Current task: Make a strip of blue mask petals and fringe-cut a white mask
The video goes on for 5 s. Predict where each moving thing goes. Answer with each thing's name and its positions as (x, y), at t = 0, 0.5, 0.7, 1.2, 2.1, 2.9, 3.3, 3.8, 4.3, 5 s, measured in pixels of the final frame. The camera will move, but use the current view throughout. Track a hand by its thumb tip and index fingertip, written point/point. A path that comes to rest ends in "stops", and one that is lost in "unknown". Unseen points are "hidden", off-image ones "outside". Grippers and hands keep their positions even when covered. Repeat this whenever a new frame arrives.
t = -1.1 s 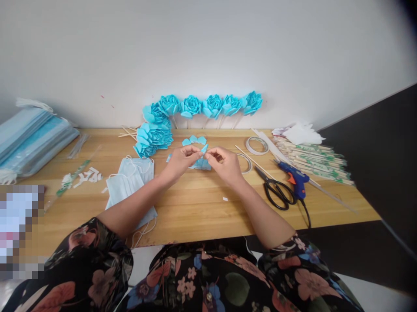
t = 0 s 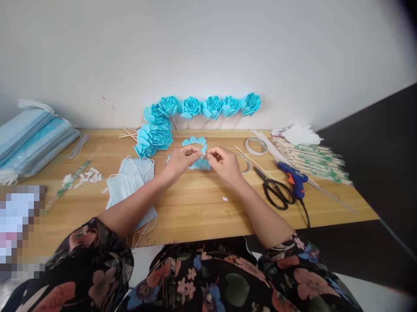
blue mask petal: (204, 149) (201, 144) (203, 143) (208, 148) (222, 152) (222, 162) (222, 162) (220, 164) (217, 166) (217, 166)
white tape backing scrap: hidden (201, 176) (192, 197) stops
left hand: (205, 155)/(200, 157) (198, 145)/(193, 153) (199, 145)/(194, 152) (203, 148)/(198, 155) (204, 152)/(203, 157) (203, 157)/(205, 159) (205, 159)/(206, 161) (205, 159)/(206, 161) (208, 159)/(213, 160) (211, 158)/(215, 159)
right hand: (209, 156)/(207, 159) (209, 175)/(204, 177) (215, 199)/(205, 184) (207, 194)/(200, 178) (226, 146)/(226, 148) (223, 156)/(224, 158) (224, 156)/(225, 158) (221, 159)/(223, 160) (217, 161)/(218, 162) (216, 161)/(217, 162)

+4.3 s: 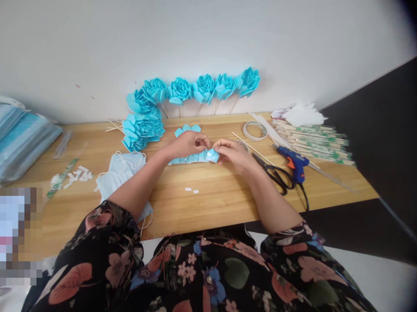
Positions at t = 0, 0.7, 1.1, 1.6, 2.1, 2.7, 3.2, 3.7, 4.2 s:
blue mask petal: (213, 155) (213, 156) (212, 156) (212, 156) (212, 156) (211, 156) (212, 142) stops
left hand: (202, 148)/(208, 149) (206, 148)/(210, 148) (208, 146)/(211, 148) (209, 147)/(213, 147) (209, 147)/(213, 148) (208, 151)/(216, 146) (207, 140)/(212, 134) (209, 145)/(216, 138) (202, 141)/(211, 131)
right hand: (213, 150)/(214, 151) (212, 150)/(213, 151) (211, 150)/(213, 151) (211, 150)/(213, 151) (211, 150)/(213, 152) (211, 147)/(213, 151) (204, 147)/(206, 131) stops

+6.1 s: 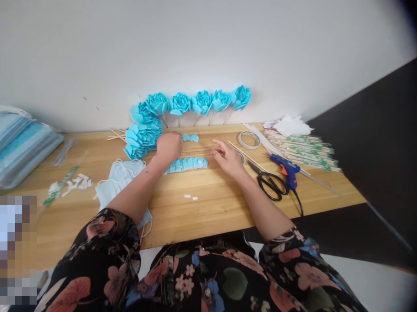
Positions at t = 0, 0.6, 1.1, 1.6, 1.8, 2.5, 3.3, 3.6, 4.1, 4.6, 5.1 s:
blue mask petal: hidden (215, 143) (213, 146) (215, 144) (212, 148) (216, 145) (217, 146) (218, 148) (213, 159) stops
left hand: (178, 141)/(178, 143) (212, 142)/(207, 147) (212, 147)/(207, 147) (213, 142)/(207, 146) (212, 145)/(208, 148) (207, 143)/(204, 152) (199, 152)/(200, 154) (205, 154)/(203, 153) (206, 155)/(205, 153) stops
right hand: (214, 153)/(210, 141) (217, 145)/(215, 146) (218, 143)/(216, 149) (216, 145)/(216, 150) (213, 149)/(214, 153) (217, 145)/(216, 139) (218, 146)/(216, 138) (219, 149)/(215, 140) (213, 158)/(209, 142) stops

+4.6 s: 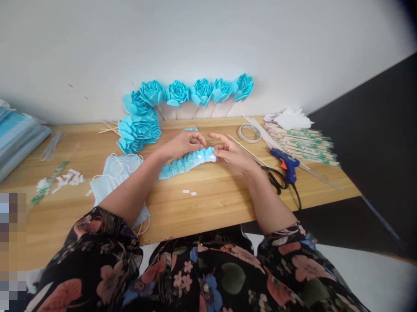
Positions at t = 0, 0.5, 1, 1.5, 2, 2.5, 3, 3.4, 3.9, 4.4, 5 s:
blue mask petal: (211, 154) (211, 155) (209, 156) (211, 155) (210, 156) (209, 150) (209, 146) (210, 145) (207, 148) (208, 148) (208, 144)
left hand: (206, 149)/(205, 147) (207, 147)/(208, 147) (208, 149)/(208, 147) (207, 150)/(206, 148) (210, 148)/(210, 147) (207, 146)/(207, 140) (206, 144)/(206, 137) (208, 144)/(209, 138) (205, 149)/(209, 137) (207, 149)/(210, 137) (205, 145)/(208, 133)
right hand: (210, 153)/(207, 136) (210, 154)/(207, 136) (208, 155)/(205, 136) (211, 154)/(208, 133) (209, 154)/(206, 135) (212, 142)/(209, 131) (202, 153)/(201, 135) (203, 152)/(202, 135) (210, 146)/(207, 133) (209, 148)/(205, 134) (208, 150)/(204, 136)

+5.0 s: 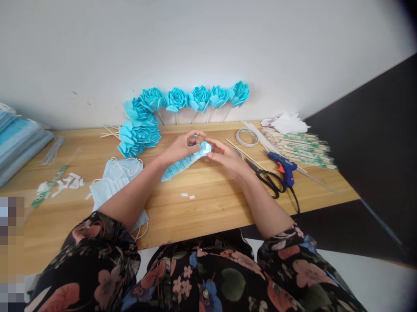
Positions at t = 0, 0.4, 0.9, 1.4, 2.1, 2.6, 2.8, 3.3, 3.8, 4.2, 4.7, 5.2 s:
strip of blue mask petals: (184, 163) (184, 163) (184, 164) (198, 160) (199, 160) (200, 159) (201, 159) (205, 157) (201, 159) (190, 161) (186, 161) (191, 156)
left hand: (203, 149)/(206, 138) (203, 150)/(206, 138) (203, 149)/(207, 139) (206, 148)/(205, 151) (206, 150)/(204, 152) (204, 151)/(203, 154) (202, 149)/(203, 154) (204, 152)/(201, 155) (201, 151)/(200, 157) (196, 142)/(197, 147) (192, 189)/(186, 197) (190, 173)/(194, 180)
right hand: (206, 154)/(203, 140) (207, 152)/(203, 143) (209, 150)/(210, 154) (210, 148)/(211, 154) (210, 151)/(210, 154) (209, 152)/(210, 155) (209, 152)/(209, 155) (208, 152)/(209, 156) (209, 153)/(208, 156) (211, 150)/(210, 154) stops

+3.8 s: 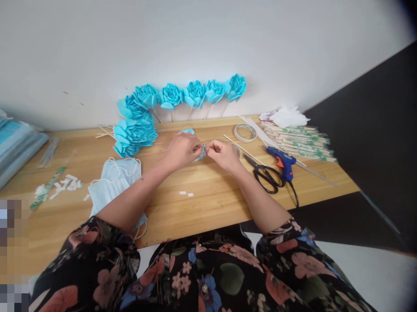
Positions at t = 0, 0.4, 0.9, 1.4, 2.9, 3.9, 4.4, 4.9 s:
blue mask petal: (203, 152) (204, 148) (204, 147) (204, 147) (199, 147) (199, 148) (196, 148) (193, 147)
strip of blue mask petals: (198, 156) (187, 159) (183, 159) (188, 153) (186, 151) (176, 151) (173, 151) (172, 151)
white tape backing scrap: hidden (199, 139) hidden hidden (193, 175) hidden hidden hidden
left hand: (198, 148)/(198, 154) (193, 139)/(194, 144) (190, 186)/(184, 194) (187, 171)/(191, 177) (191, 150)/(194, 152) (198, 151)/(189, 160) (195, 151)/(189, 161) (195, 154)/(189, 162)
right hand: (206, 150)/(206, 153) (208, 147)/(208, 151) (208, 146)/(208, 150) (208, 145)/(208, 150) (205, 148)/(204, 153) (205, 148)/(204, 152) (200, 154)/(197, 157) (198, 154)/(196, 156)

